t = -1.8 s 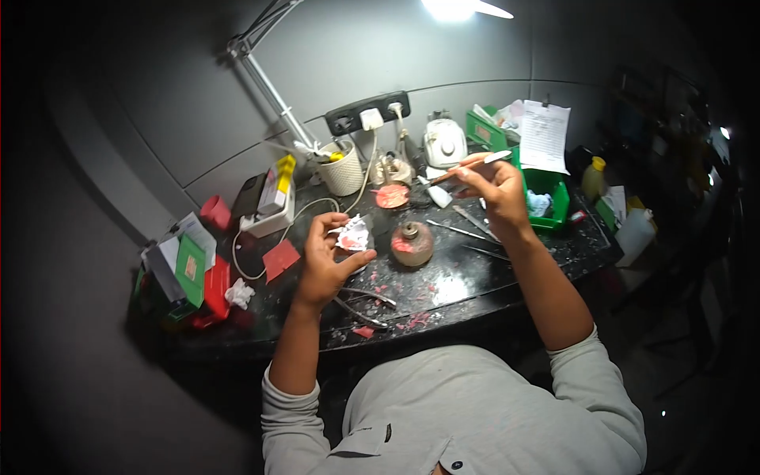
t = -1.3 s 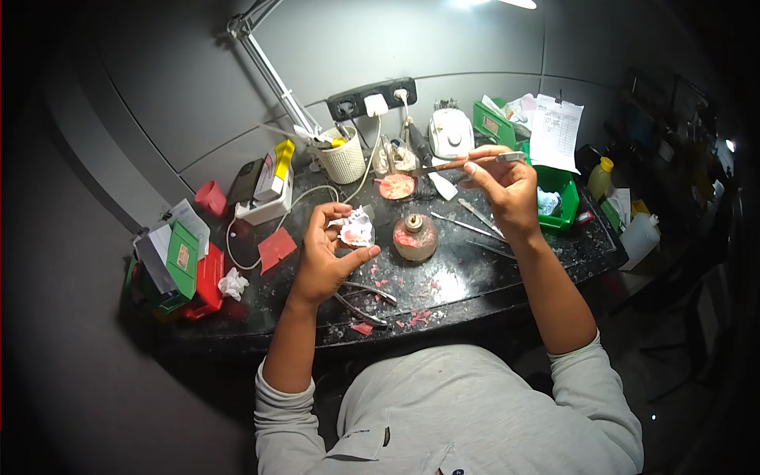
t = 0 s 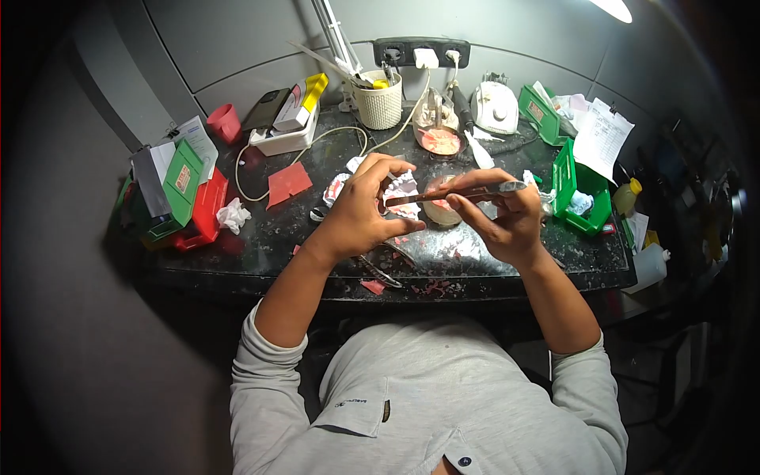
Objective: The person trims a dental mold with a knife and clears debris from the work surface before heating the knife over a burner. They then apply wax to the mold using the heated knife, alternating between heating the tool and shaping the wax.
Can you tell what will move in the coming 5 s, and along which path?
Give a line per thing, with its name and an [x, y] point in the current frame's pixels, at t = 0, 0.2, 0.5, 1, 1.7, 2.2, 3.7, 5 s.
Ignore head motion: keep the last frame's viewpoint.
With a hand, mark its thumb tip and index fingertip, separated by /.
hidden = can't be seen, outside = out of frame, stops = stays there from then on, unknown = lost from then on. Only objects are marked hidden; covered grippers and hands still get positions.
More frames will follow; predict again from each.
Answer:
wooden-handled wax knife: [449, 194] [449, 196] [441, 203] [432, 210] [443, 202] [445, 202] [468, 185] [473, 182]
left hand: [418, 226]/[412, 166] [418, 218]/[403, 165] [408, 208]/[396, 156] [409, 212]/[395, 163] [412, 227]/[418, 172] [413, 220]/[412, 165] [418, 229]/[429, 169] [424, 235]/[427, 170]
right hand: [454, 196]/[454, 183] [448, 200]/[453, 184] [443, 207]/[447, 189] [440, 214]/[443, 201] [449, 208]/[453, 191] [449, 206]/[453, 189] [480, 188]/[482, 170] [471, 188]/[471, 173]

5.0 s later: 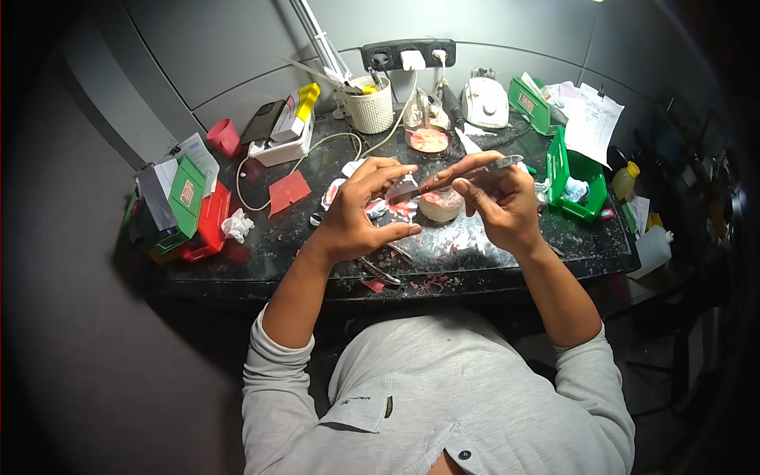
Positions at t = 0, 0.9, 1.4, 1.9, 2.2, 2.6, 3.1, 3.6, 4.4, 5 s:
white dental mold with pink wax: [401, 197] [374, 172] [382, 175] [362, 160] [357, 168] [357, 189] [362, 190] [389, 206] [396, 213] [397, 212]
wooden-handled wax knife: [461, 177] [486, 215] [469, 207] stops
flat metal carving knife: [502, 181] [502, 181] [502, 181] [502, 181] [502, 181] [494, 192] [530, 184] [439, 202] [452, 231] [451, 232]
left hand: [417, 232]/[415, 169] [343, 180]/[380, 139] [372, 197]/[386, 145] [326, 141]/[369, 135] [321, 139]/[369, 134] [326, 142]/[381, 171] [321, 148]/[373, 183] [388, 205]/[406, 193] [400, 201]/[424, 196] [402, 199]/[420, 193]
right hand: [457, 182]/[456, 168] [476, 184]/[500, 197] [498, 190]/[516, 195] [525, 214]/[529, 211] [526, 206]/[527, 203] [525, 206]/[528, 202] [536, 160]/[536, 156] [442, 212]/[437, 199] [423, 223]/[420, 214] [421, 224]/[416, 211]

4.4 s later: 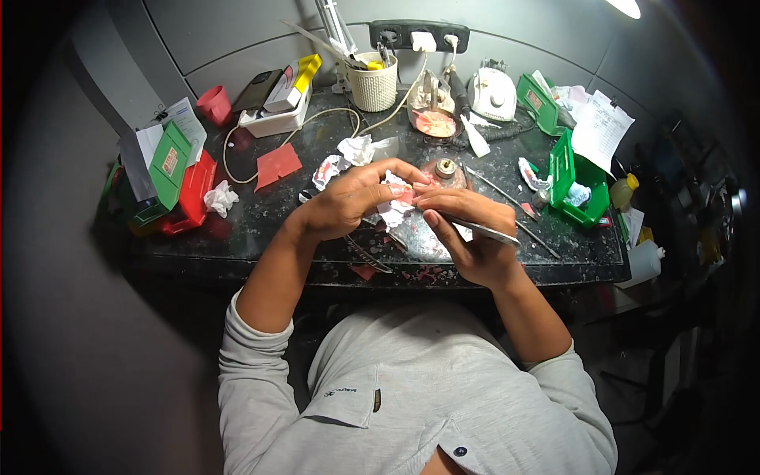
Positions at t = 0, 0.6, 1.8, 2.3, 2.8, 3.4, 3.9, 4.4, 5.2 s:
white dental mold with pink wax: [397, 197] [397, 197] [392, 213] [386, 224] [383, 237] [384, 232] [392, 212] [396, 204] [397, 203]
flat metal carving knife: [477, 228] [472, 228] [481, 236] [481, 243] [479, 250] [482, 248] [493, 230] [489, 244] [499, 234]
left hand: [403, 185]/[427, 182] [405, 183]/[423, 178] [403, 204]/[426, 174] [396, 217]/[424, 187] [394, 231]/[427, 207] [397, 226]/[428, 203] [399, 204]/[420, 187] [392, 172]/[419, 172] [398, 178]/[425, 173]
right hand: [426, 211]/[424, 202] [423, 211]/[419, 198] [430, 229]/[425, 220] [434, 242]/[424, 233] [433, 250]/[424, 247] [435, 246]/[425, 238] [446, 222]/[436, 216] [434, 226]/[425, 198] [456, 220]/[436, 196]

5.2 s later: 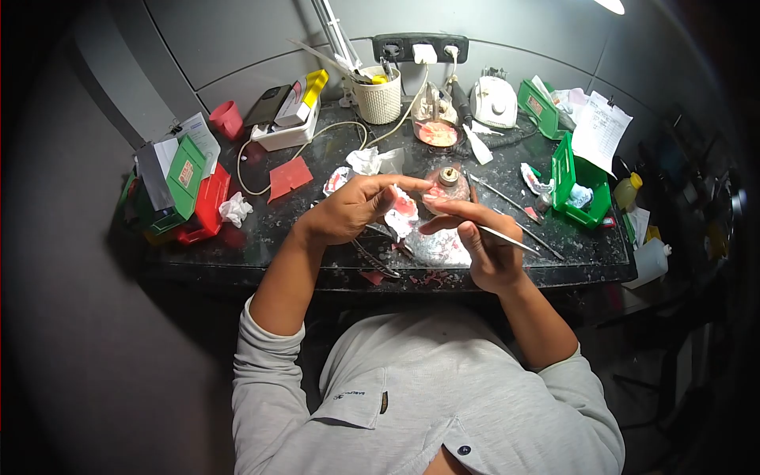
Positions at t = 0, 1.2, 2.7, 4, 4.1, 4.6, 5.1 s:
white dental mold with pink wax: [401, 210] [387, 196] [397, 244] [395, 249] [395, 248] [392, 245] [399, 231]
flat metal carving knife: [489, 232] [483, 257] [469, 273] [465, 278] [466, 279] [468, 277] [471, 271]
left hand: [401, 187]/[428, 182] [376, 152]/[407, 183] [409, 208]/[405, 235] [411, 219]/[405, 242] [410, 216]/[406, 241] [405, 213]/[411, 234] [406, 197]/[403, 225]
right hand: [456, 223]/[437, 202] [439, 226]/[430, 201] [417, 257]/[414, 240] [410, 264]/[407, 255] [411, 263]/[408, 254] [413, 259]/[412, 254] [418, 251]/[417, 243]

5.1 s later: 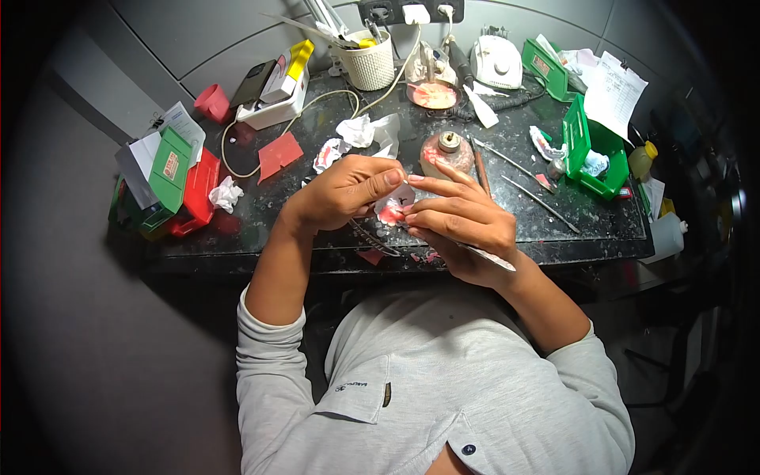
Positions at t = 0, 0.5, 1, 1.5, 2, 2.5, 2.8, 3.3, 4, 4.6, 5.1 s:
white dental mold with pink wax: [394, 207] [394, 207] [397, 207] [398, 210] [396, 213] [397, 212] [396, 212] [395, 211] [398, 205] [399, 204] [411, 180]
flat metal carving knife: [477, 251] [474, 249] [472, 242] [473, 239] [473, 246] [480, 243] [474, 247] [480, 248] [474, 239] [477, 241] [488, 227]
left hand: [399, 169]/[399, 199] [402, 168]/[387, 199] [406, 173]/[392, 202] [405, 179]/[388, 202] [406, 181]/[395, 207] [404, 175]/[399, 205] [405, 176]/[391, 203] [401, 171]/[400, 204] [403, 166]/[398, 199] [403, 165]/[402, 199] [400, 154]/[419, 147]
right hand: [417, 228]/[414, 220] [416, 226]/[413, 219] [420, 222]/[417, 215] [425, 221]/[421, 213] [417, 229]/[413, 220] [418, 223]/[414, 214] [416, 230]/[412, 221] [416, 225]/[414, 215] [421, 217]/[419, 209] [420, 218]/[418, 210] [439, 195]/[434, 171]

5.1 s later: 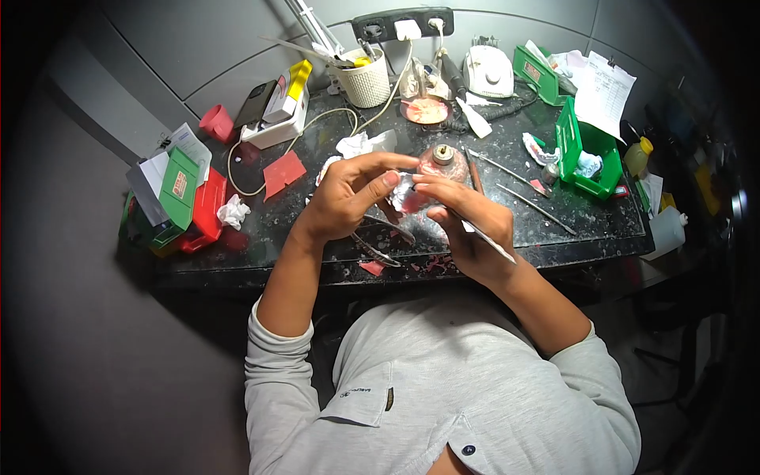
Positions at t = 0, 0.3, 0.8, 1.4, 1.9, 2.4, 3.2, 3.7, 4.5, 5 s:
white dental mold with pink wax: [406, 194] [405, 180] [406, 195] [393, 168] [405, 187] stops
flat metal carving knife: [480, 234] [485, 239] [479, 237] [485, 233] [482, 219] [479, 217] [481, 217] [485, 212] [492, 207] [483, 211]
left hand: [394, 169]/[413, 161] [393, 162]/[400, 162] [402, 210]/[400, 162] [407, 209]/[394, 132] [414, 228]/[410, 156] [421, 240]/[418, 161] [420, 238]/[418, 161] [417, 240]/[417, 161] [417, 233]/[413, 155] [420, 229]/[416, 159]
right hand: [432, 206]/[426, 184] [444, 199]/[431, 175] [430, 208]/[421, 173] [440, 198]/[437, 166] [432, 201]/[434, 188] [431, 200]/[432, 189] [435, 199]/[432, 187] [439, 199]/[436, 189] [442, 197]/[438, 190] [435, 195]/[431, 185]

